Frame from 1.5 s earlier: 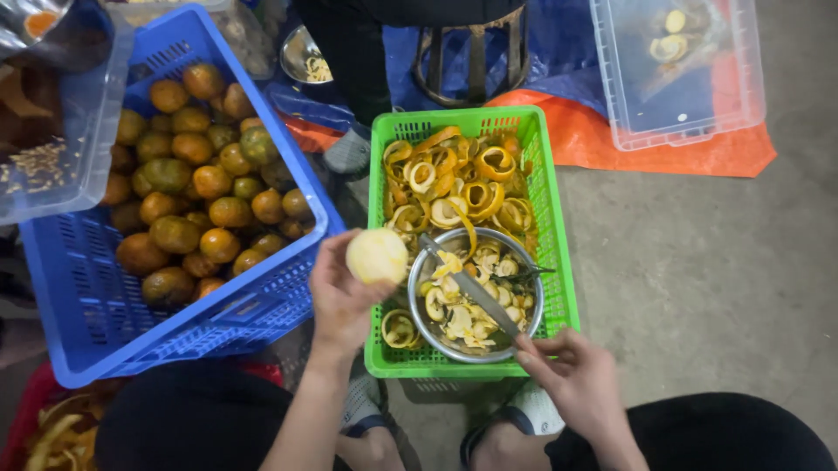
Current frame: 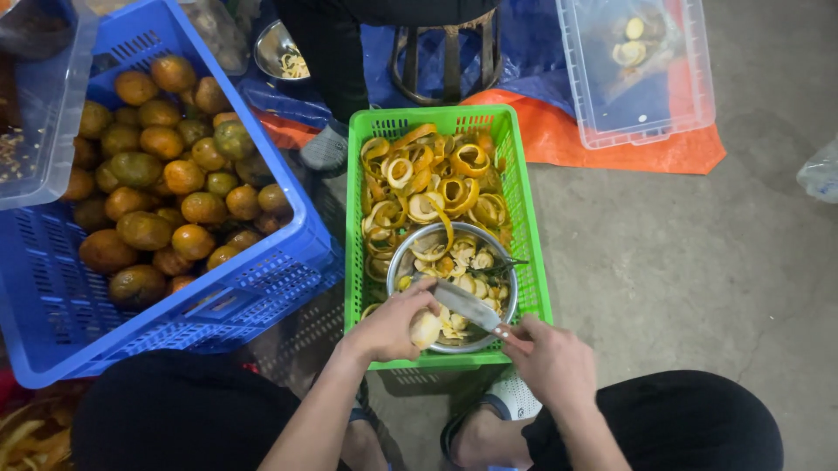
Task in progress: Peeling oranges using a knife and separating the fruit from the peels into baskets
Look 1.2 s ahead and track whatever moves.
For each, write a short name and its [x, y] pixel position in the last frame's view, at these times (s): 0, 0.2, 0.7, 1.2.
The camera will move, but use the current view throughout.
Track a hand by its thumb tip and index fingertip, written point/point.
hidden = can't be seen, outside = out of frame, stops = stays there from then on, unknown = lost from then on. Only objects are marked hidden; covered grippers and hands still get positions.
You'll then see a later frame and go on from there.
peeled pale orange: [424, 328] [424, 323] [402, 257] [371, 246]
kitchen knife with wooden handle: [475, 313] [505, 300] [490, 268] [437, 299]
left hand: [417, 355]/[436, 321] [419, 348]/[435, 314] [405, 279]/[389, 241] [384, 276]/[353, 240]
right hand: [505, 347]/[521, 344] [538, 346]/[554, 344] [529, 335]/[542, 329] [484, 351]/[495, 339]

